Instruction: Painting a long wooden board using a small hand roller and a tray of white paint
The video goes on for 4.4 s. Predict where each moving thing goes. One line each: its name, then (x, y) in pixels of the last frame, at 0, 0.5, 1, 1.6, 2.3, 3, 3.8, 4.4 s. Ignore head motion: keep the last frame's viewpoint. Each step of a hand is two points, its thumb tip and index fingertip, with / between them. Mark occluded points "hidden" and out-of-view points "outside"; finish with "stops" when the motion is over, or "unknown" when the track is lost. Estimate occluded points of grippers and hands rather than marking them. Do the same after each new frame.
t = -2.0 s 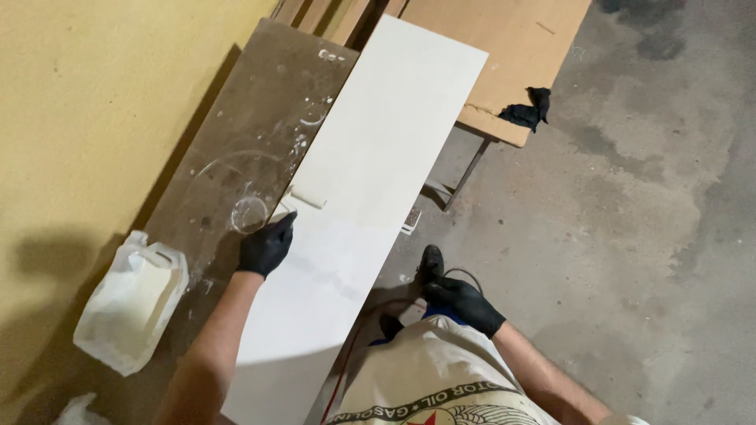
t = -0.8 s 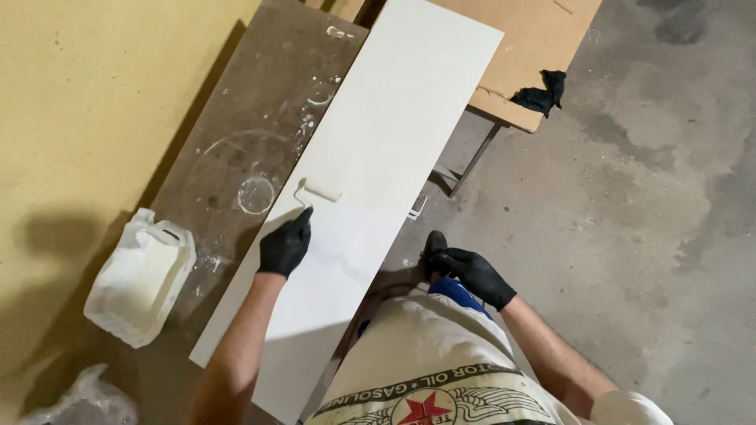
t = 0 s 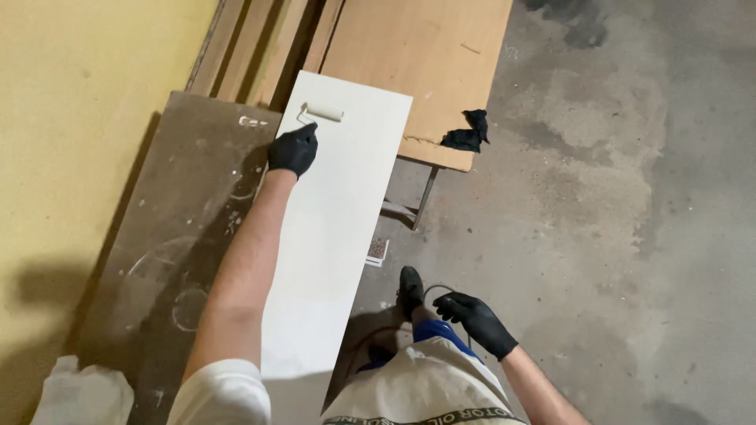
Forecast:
small paint roller: (320, 114) (311, 147) (270, 322) (329, 121) (303, 249) (328, 174) (315, 243) (321, 226)
left hand: (311, 135)/(317, 126) (305, 168)/(308, 159) (261, 362)/(267, 346) (322, 141)/(325, 131) (297, 284)/(299, 266) (320, 197)/(324, 187) (306, 277)/(310, 259) (314, 256)/(318, 239)
right hand: (446, 300)/(433, 304) (442, 296)/(434, 298) (405, 341)/(402, 333) (445, 313)/(438, 313) (430, 323)/(424, 326) (437, 327)/(430, 332) (442, 319)/(433, 321) (422, 349)/(419, 348)

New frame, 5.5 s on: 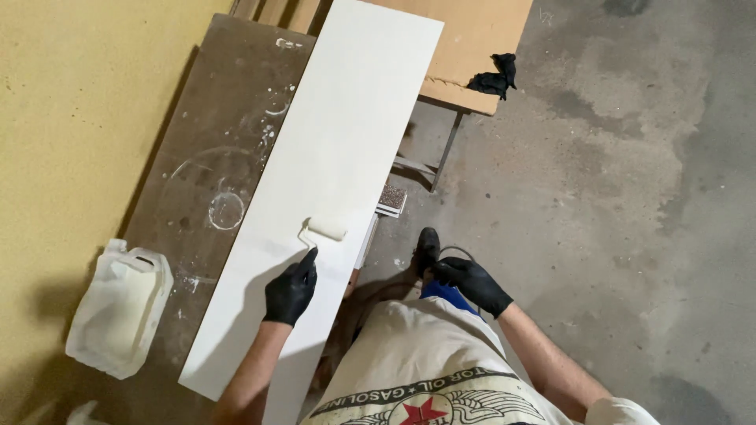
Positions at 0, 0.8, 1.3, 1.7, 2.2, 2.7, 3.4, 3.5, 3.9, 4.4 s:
small paint roller: (323, 231) (401, 32) (352, 173) (338, 222) (400, 58) (391, 84) (338, 228) (351, 199) (338, 225) (331, 256)
left hand: (313, 266)/(314, 259) (393, 51)/(396, 46) (341, 205)/(347, 190) (328, 257)/(334, 240) (392, 81)/(395, 74) (384, 105)/(387, 98) (329, 263)/(333, 247) (343, 230)/(347, 213) (329, 259)/(334, 242) (321, 293)/(326, 272)
right hand: (439, 266)/(434, 269) (476, 235)/(467, 239) (452, 250)/(445, 255) (430, 268)/(426, 275) (476, 242)/(467, 247) (477, 251)/(468, 255) (438, 305)/(433, 304) (443, 302)/(437, 301) (455, 286)/(449, 287) (415, 292)/(412, 290)

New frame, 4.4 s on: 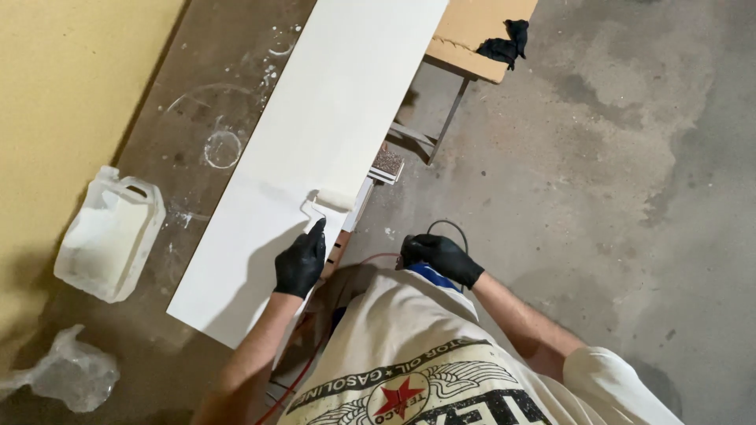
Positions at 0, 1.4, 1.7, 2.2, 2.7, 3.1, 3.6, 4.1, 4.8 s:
small paint roller: (330, 202) (135, 218) (140, 216) (136, 204) (151, 211) (145, 213) (135, 205) (144, 216) (132, 208)
left hand: (318, 237)/(323, 218) (153, 262)/(119, 263) (155, 263)/(121, 264) (155, 262)/(119, 264) (156, 260)/(122, 261) (154, 261)/(119, 262) stops
right hand: (409, 243)/(406, 243) (153, 219)/(152, 207) (161, 214)/(159, 206) (161, 210)/(156, 203) (174, 213)/(168, 207) (161, 212)/(163, 206) (158, 214)/(158, 206) stops

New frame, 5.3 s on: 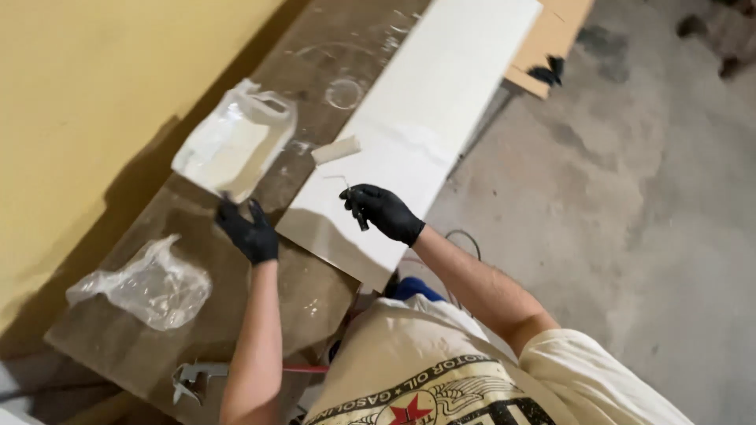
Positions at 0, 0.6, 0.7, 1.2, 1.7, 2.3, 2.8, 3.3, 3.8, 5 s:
small paint roller: (337, 155) (351, 181) (343, 191) (367, 126) (342, 179) (311, 215) (377, 119) (324, 208) (388, 129) (359, 217)
left hand: (251, 196)/(220, 196) (338, 218)/(341, 198) (327, 221)/(333, 204) (358, 144)/(362, 138) (334, 205)/(337, 197) (290, 245)/(301, 231) (363, 132)/(367, 129) (314, 243)/(320, 227) (375, 145)/(379, 140) (344, 242)/(351, 230)
right hand: (353, 193)/(345, 194) (381, 235)/(377, 242) (401, 253)/(396, 259) (400, 241)/(396, 247) (395, 255)/(390, 260) (403, 250)/(398, 254) (412, 255)/(407, 261) (413, 253)/(408, 257) (429, 260)/(424, 264) (431, 254)/(425, 260)

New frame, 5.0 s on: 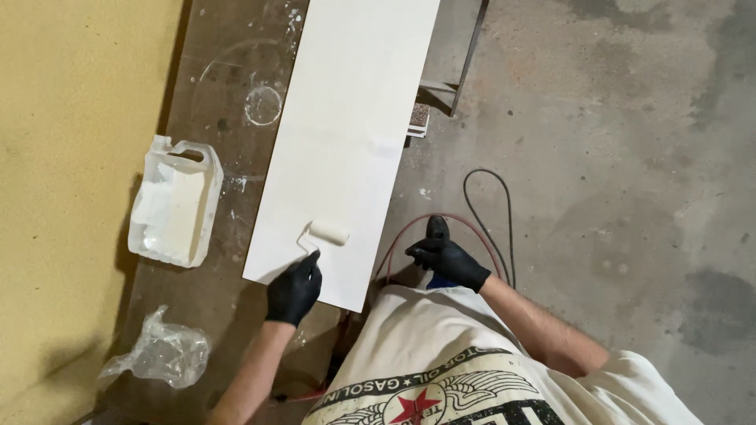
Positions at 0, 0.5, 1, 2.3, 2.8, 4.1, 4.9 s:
small paint roller: (324, 234) (354, 156) (362, 165) (358, 193) (353, 226) (355, 257) (370, 284)
left hand: (315, 265)/(319, 250) (348, 187)/(352, 174) (352, 192)/(356, 180) (355, 223)/(353, 212) (348, 262)/(348, 246) (351, 290)/(349, 276) (354, 333)/(344, 310)
right hand: (409, 249)/(408, 253) (427, 245)/(428, 247) (435, 254)/(437, 251) (427, 278)/(430, 275) (427, 263)/(432, 263) (435, 295)/(434, 287) (359, 335)/(360, 317)

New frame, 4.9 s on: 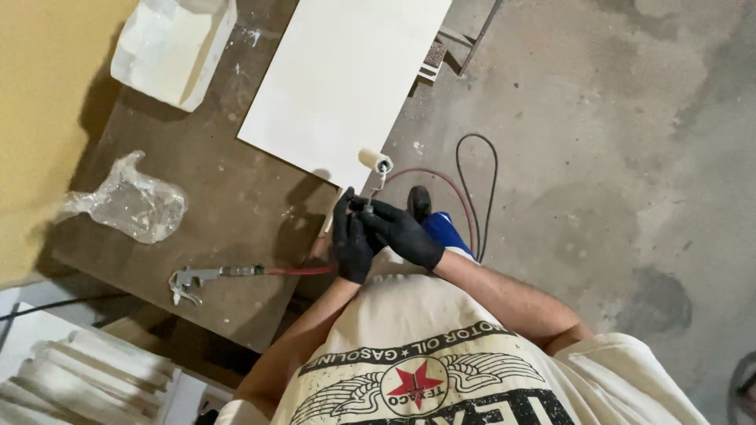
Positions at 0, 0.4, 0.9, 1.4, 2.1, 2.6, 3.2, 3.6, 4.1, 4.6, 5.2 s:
small paint roller: (376, 165) (365, 169) (311, 145) (272, 129) (269, 133) (267, 132) (332, 165) (350, 176) (359, 178) (371, 150) (324, 167)
left hand: (348, 213)/(342, 189) (269, 183)/(259, 167) (231, 158)/(223, 145) (226, 162)/(219, 148) (229, 168)/(219, 152) stops
right hand: (356, 210)/(357, 200) (396, 199)/(390, 177) (342, 167)/(331, 155) (303, 147)/(293, 136) (300, 154)/(294, 144) (293, 149)/(290, 142) (364, 187)/(358, 175) (386, 191)/(375, 181) (381, 166)/(375, 157) (401, 139)/(395, 130) (352, 190)/(342, 174)

